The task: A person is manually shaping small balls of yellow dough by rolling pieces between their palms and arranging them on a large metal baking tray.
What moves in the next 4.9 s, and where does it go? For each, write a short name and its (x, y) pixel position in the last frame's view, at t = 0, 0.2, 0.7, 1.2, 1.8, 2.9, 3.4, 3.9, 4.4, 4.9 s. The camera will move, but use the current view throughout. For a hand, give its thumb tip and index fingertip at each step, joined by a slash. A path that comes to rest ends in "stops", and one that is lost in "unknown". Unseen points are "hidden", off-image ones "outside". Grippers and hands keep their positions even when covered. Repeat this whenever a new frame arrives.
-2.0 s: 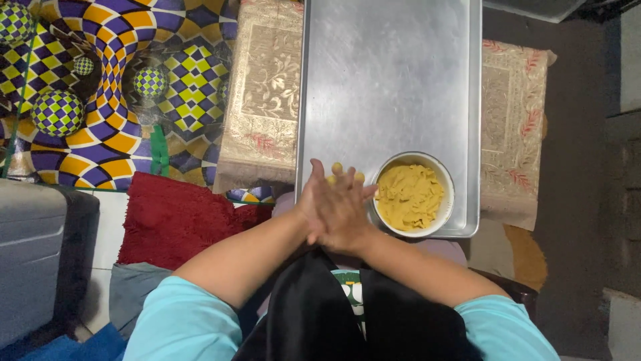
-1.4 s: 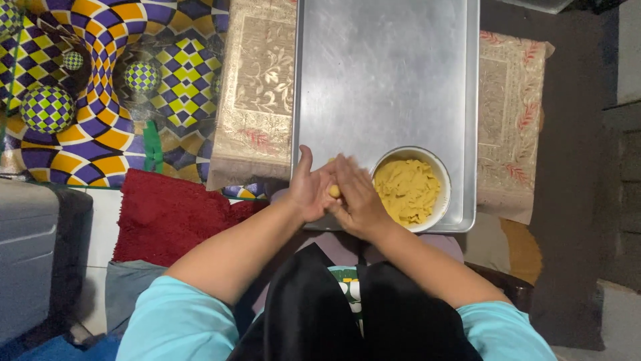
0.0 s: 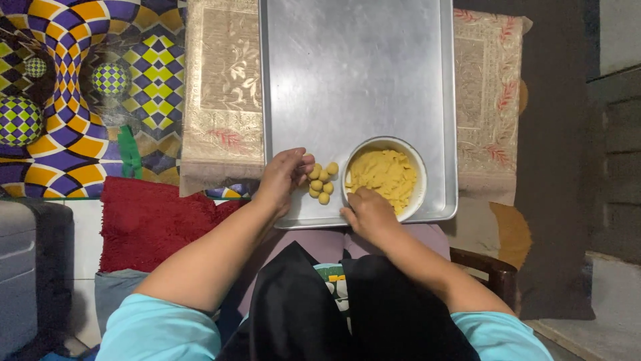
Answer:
mass of yellow dough: (382, 178) (382, 178) (375, 184) (375, 188) (374, 186) (373, 186) (369, 186) (379, 183) (376, 180) (371, 185)
left hand: (300, 150)/(305, 150) (296, 149)/(301, 149) (297, 149)/(300, 146) (330, 210)/(338, 193) (342, 203)/(339, 182) (344, 202)/(337, 190) (346, 208)/(338, 190) (345, 207)/(337, 189) (346, 205)/(338, 190) (342, 197)/(336, 190)
right hand: (342, 210)/(348, 201) (331, 209)/(340, 199) (343, 191)/(361, 159) (347, 179)/(355, 166) (340, 191)/(353, 166) (354, 202)/(358, 189) (369, 190)/(375, 183) (346, 192)/(345, 185) (366, 199)/(363, 191) (376, 179)/(366, 166)

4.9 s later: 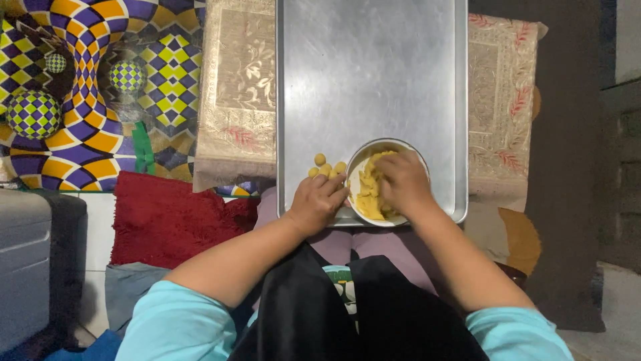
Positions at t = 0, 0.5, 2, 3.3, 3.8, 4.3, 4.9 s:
mass of yellow dough: (381, 186) (392, 179) (381, 185) (378, 184) (379, 191) (381, 189) (393, 183)
left hand: (351, 197)/(346, 190) (342, 190)/(343, 189) (347, 198)/(345, 188) (358, 209)/(346, 189) stops
right hand: (385, 180)/(376, 168) (356, 190)/(354, 190) (379, 196)/(386, 191) (355, 189)/(389, 153) (354, 188)/(368, 163) (362, 199)/(370, 175) (387, 213)/(384, 208)

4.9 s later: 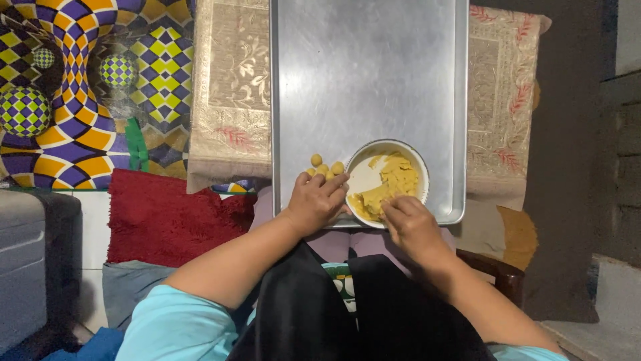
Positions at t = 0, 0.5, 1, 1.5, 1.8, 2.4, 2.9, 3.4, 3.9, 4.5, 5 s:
mass of yellow dough: (391, 185) (389, 184) (381, 192) (391, 185) (379, 194) (392, 184) (379, 193) (390, 185) (378, 191) (374, 193) (372, 193)
right hand: (384, 214)/(381, 209) (381, 205)/(377, 203) (378, 194)/(373, 188) (366, 193)/(365, 196) (372, 187)/(369, 177) (358, 191)/(357, 186) (386, 191)/(387, 178) (363, 198)/(357, 198) (368, 176)/(403, 157) (367, 178)/(370, 173) (382, 165)/(386, 152)

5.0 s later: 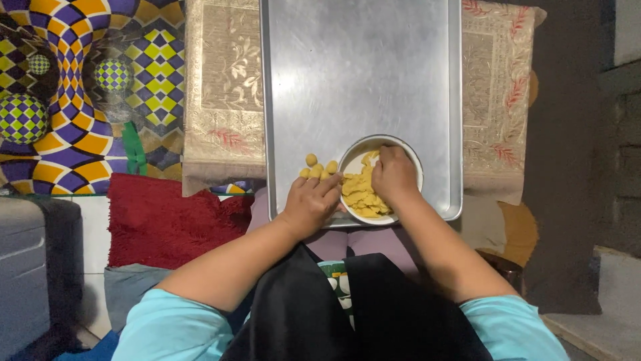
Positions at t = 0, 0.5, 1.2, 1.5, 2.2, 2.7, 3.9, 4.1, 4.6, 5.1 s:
white round bowl: (380, 179) (380, 177) (381, 181) (380, 180) (382, 181) (382, 181) (393, 174) stops
mass of yellow dough: (369, 191) (368, 189) (367, 193) (367, 194) (371, 193) (372, 192) (386, 184) stops
left hand: (349, 204)/(338, 189) (349, 202)/(337, 189) (346, 200)/(337, 189) (345, 201)/(336, 191) (343, 193)/(335, 191) (342, 197)/(337, 189) (300, 150)/(310, 154) (302, 151)/(312, 156) (306, 156)/(318, 160) (299, 153)/(332, 158)
right hand: (378, 162)/(382, 149) (377, 168)/(374, 169) (372, 172)/(367, 168) (370, 170)/(366, 167) (386, 171)/(389, 169) (381, 185)/(381, 176) (411, 180)/(411, 161) (399, 184)/(397, 173) (407, 193)/(405, 186) (364, 200)/(356, 180)

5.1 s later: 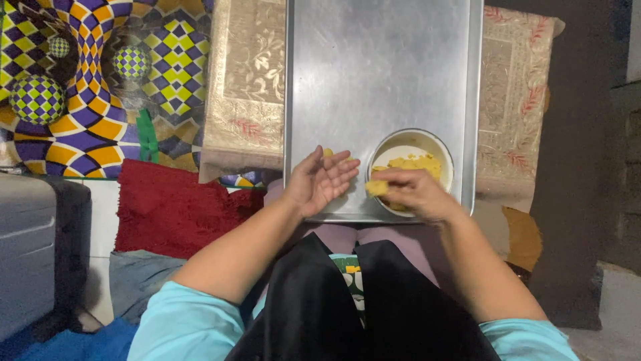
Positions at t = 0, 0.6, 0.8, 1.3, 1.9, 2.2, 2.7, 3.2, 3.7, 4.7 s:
small yellow dough ball: (377, 188) (325, 184) (325, 185) (325, 187) (326, 190) (323, 186) (325, 190) (324, 190) (325, 188) (322, 178)
left hand: (320, 146)/(350, 153) (294, 139)/(350, 147) (274, 134)/(334, 134) (302, 144)/(359, 160) (325, 150)/(361, 169) (325, 149)/(357, 164) (323, 151)/(359, 167) (322, 151)/(357, 165) (313, 147)/(359, 160) (291, 133)/(345, 137)
right hand: (382, 195)/(375, 175) (316, 162)/(321, 125) (288, 220)/(279, 165) (316, 192)/(334, 138) (409, 179)/(401, 185) (413, 183)/(417, 174) (423, 177)/(417, 169) (414, 186)/(412, 178) (420, 169)/(414, 158) (411, 174)/(409, 151)

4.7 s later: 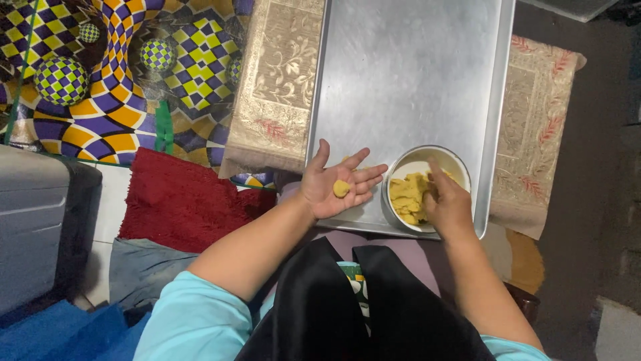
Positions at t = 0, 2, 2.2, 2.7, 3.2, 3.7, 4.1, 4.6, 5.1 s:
small yellow dough ball: (342, 188) hidden hidden (349, 194) (345, 203) (342, 210) (346, 214) (354, 218) hidden
left hand: (317, 140)/(369, 150) (321, 152)/(377, 159) (311, 144)/(367, 147) (315, 144)/(375, 165) (354, 177)/(371, 188) (345, 175)/(368, 182) (333, 170)/(376, 181) (329, 174)/(375, 181) (315, 170)/(376, 183)
right hand: (429, 193)/(429, 170) (383, 178)/(385, 151) (318, 229)/(333, 166) (349, 183)/(368, 142) (348, 221)/(344, 217) (399, 204)/(397, 193) (424, 196)/(429, 194) (370, 198)/(392, 157) (317, 244)/(344, 185)

